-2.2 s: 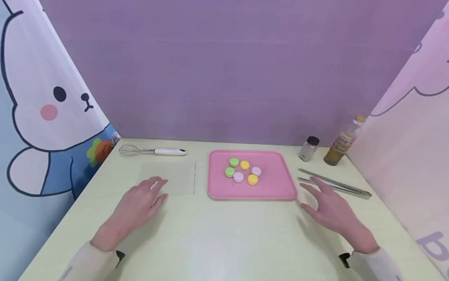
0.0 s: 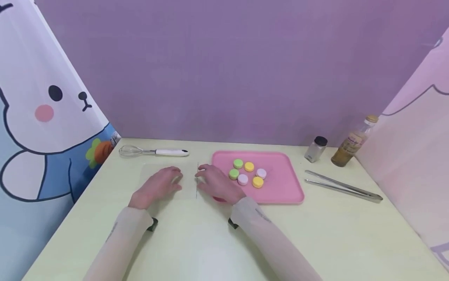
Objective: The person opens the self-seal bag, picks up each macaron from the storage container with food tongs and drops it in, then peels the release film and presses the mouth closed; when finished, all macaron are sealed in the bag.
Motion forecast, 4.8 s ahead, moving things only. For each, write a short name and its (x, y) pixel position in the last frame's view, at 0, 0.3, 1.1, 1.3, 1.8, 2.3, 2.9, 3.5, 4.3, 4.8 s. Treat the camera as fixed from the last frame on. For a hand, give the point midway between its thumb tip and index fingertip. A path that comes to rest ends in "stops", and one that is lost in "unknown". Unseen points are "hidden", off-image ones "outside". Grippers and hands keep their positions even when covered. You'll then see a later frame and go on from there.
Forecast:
left hand: (179, 182) (180, 181) (177, 181) (176, 181) (174, 176) (171, 174) (172, 170) stops
right hand: (195, 181) (193, 182) (192, 183) (192, 183) (192, 183) (192, 183) (192, 183) (192, 184) (208, 178) (242, 188)

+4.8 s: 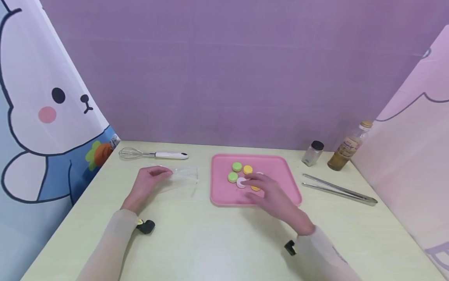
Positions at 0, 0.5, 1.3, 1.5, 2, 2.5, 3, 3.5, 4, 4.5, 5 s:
right hand: (242, 190) (278, 203) (337, 216) (351, 218) (372, 218) (380, 217) (383, 212) (378, 204) (365, 199) (353, 195) (347, 194)

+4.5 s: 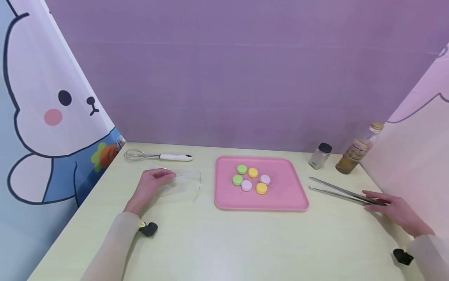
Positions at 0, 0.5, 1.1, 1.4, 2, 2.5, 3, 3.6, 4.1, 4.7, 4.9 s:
metal food tongs: (348, 193) (347, 193) (343, 191) (344, 191) (336, 188) (317, 187) (300, 186) (290, 186) stops
right hand: (363, 200) (357, 198) (351, 197) (351, 197) (346, 193) (326, 191) (310, 190) (300, 190) stops

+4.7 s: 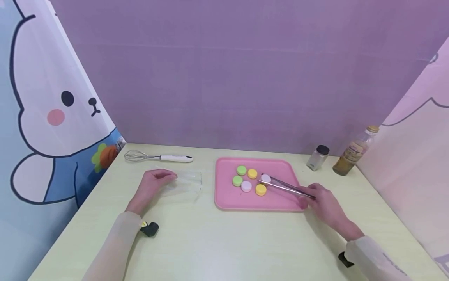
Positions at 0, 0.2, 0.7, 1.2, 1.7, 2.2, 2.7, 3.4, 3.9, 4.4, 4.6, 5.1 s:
metal food tongs: (287, 187) (287, 187) (259, 187) (225, 187) (204, 186) (193, 185) (187, 183) (187, 186) (204, 188) (238, 189) (251, 191) (274, 199)
lavender macaron: (265, 179) (264, 178) (235, 179) (204, 184) (184, 184) (173, 185) (170, 185) (166, 186) stops
right hand: (298, 194) (298, 194) (271, 193) (236, 192) (216, 190) (204, 188) (198, 186) (198, 189) (215, 192) (249, 194) (261, 197) (285, 206)

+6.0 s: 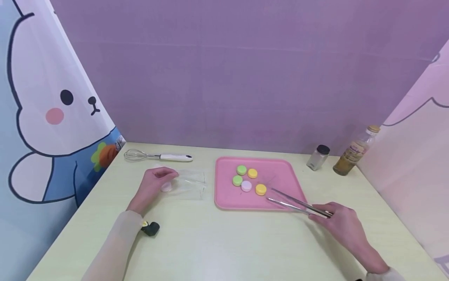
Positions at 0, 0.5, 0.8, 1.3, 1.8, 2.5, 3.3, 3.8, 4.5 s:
metal food tongs: (301, 205) (290, 200) (287, 199) (287, 197) (267, 193) (225, 186) (203, 180) (196, 180) (193, 179)
yellow macaron: (261, 189) (261, 189) (260, 188) (259, 186) (239, 184) (199, 183) (181, 177) (177, 178) (176, 178)
right hand: (310, 212) (300, 207) (296, 206) (298, 204) (277, 200) (234, 191) (212, 186) (204, 185) (202, 185)

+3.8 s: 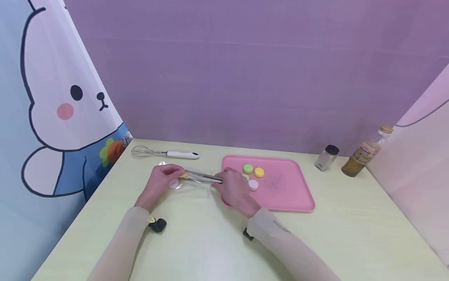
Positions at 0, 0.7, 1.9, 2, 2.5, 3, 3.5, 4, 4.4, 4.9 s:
metal food tongs: (202, 178) (200, 177) (234, 187) (241, 188) (276, 197) (290, 201) (281, 197) (279, 196) (279, 195) (260, 194)
lavender macaron: (253, 185) (253, 185) (253, 185) (253, 185) (253, 185) (253, 185) (253, 185) (253, 184) (252, 183) (231, 185)
right hand: (210, 183) (209, 183) (246, 194) (252, 195) (287, 205) (301, 207) (291, 203) (288, 202) (288, 202) (270, 200)

